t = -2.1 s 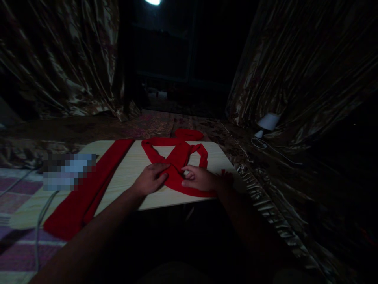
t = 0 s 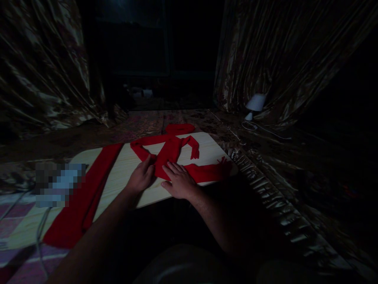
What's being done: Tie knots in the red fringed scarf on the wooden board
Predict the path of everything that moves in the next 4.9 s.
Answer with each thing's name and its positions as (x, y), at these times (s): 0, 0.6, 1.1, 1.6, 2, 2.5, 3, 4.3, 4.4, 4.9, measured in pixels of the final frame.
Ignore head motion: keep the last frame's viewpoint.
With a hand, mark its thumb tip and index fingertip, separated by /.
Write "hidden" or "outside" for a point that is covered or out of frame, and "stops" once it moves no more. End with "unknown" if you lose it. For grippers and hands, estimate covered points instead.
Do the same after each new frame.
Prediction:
red fringed scarf: (169, 155) (167, 157) (167, 157) (169, 156) (169, 156) (169, 156) (167, 156) (155, 155) stops
left hand: (153, 166)/(152, 156) (147, 164)/(147, 161) (148, 165)/(148, 164) (159, 171)/(160, 164) (159, 173)/(161, 163) (155, 169)/(161, 167) (159, 172)/(161, 169) (117, 160)/(122, 161) (126, 160)/(123, 159) (128, 165)/(124, 160)
right hand: (161, 184)/(163, 166) (169, 178)/(169, 168) (171, 179)/(174, 181) (173, 175)/(172, 167) (166, 179)/(173, 159) (171, 182)/(172, 179) (194, 154)/(196, 154) (185, 141)/(185, 138) (176, 147)/(178, 141) (180, 138)/(179, 141)

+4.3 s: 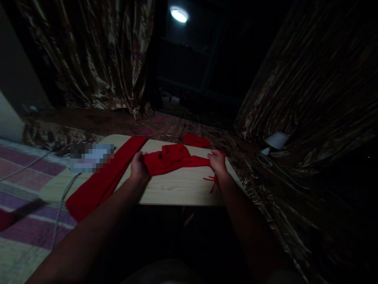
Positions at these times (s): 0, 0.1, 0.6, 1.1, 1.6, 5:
red fringed scarf: (176, 159) (175, 160) (177, 161) (186, 162) (182, 160) (177, 164)
left hand: (145, 153)/(148, 155) (153, 155)/(149, 153) (152, 160)/(150, 155) (148, 157)/(146, 153) (154, 154)/(148, 150) (136, 137)/(146, 136)
right hand: (204, 155)/(205, 153) (195, 159)/(197, 153) (201, 151)/(199, 154) (225, 150)/(229, 147) (188, 171)/(186, 164) (212, 160)/(210, 157)

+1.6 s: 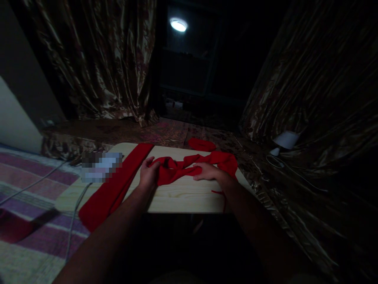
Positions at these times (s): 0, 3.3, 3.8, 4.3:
red fringed scarf: (188, 166) (183, 170) stops
left hand: (160, 161)/(154, 158) (142, 145)/(151, 144) (133, 145)/(141, 142) unknown
right hand: (195, 177)/(192, 169) (219, 164)/(217, 161) unknown

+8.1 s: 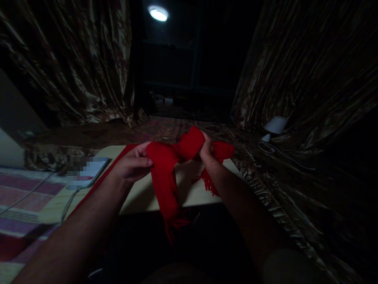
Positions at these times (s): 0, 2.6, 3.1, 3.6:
red fringed scarf: (179, 151) (184, 160) (186, 153) (178, 163)
right hand: (202, 132)/(198, 130) (232, 157)/(228, 153) (239, 138)/(238, 131) (217, 151)/(216, 149)

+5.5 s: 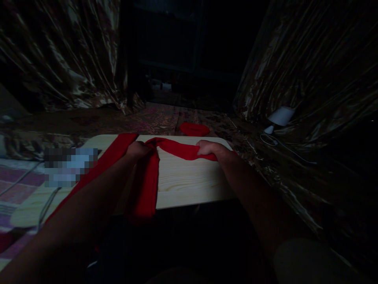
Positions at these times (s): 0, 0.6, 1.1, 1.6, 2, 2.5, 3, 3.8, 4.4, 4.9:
red fringed scarf: (171, 147) (169, 138) (168, 139) (167, 139) (164, 139) (167, 140) (174, 141) (172, 142) (171, 141) (175, 141)
left hand: (154, 148)/(147, 150) (154, 140)/(150, 141) unknown
right hand: (198, 156)/(196, 152) (195, 137)/(196, 135) (193, 140)/(189, 139) (192, 144)/(189, 142) (170, 167)/(168, 164) (179, 179)/(182, 176) (211, 150)/(203, 143) (194, 143)/(192, 141) (215, 140)/(212, 139) (228, 137)/(227, 137)

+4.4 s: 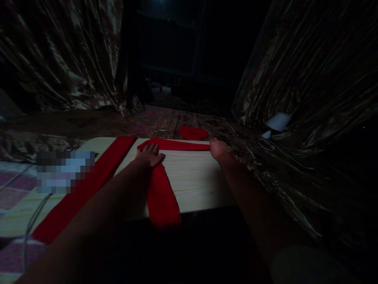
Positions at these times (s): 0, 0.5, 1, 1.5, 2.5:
right hand: (214, 144)/(211, 143) (227, 141)/(226, 141) (229, 149)/(229, 147) unknown

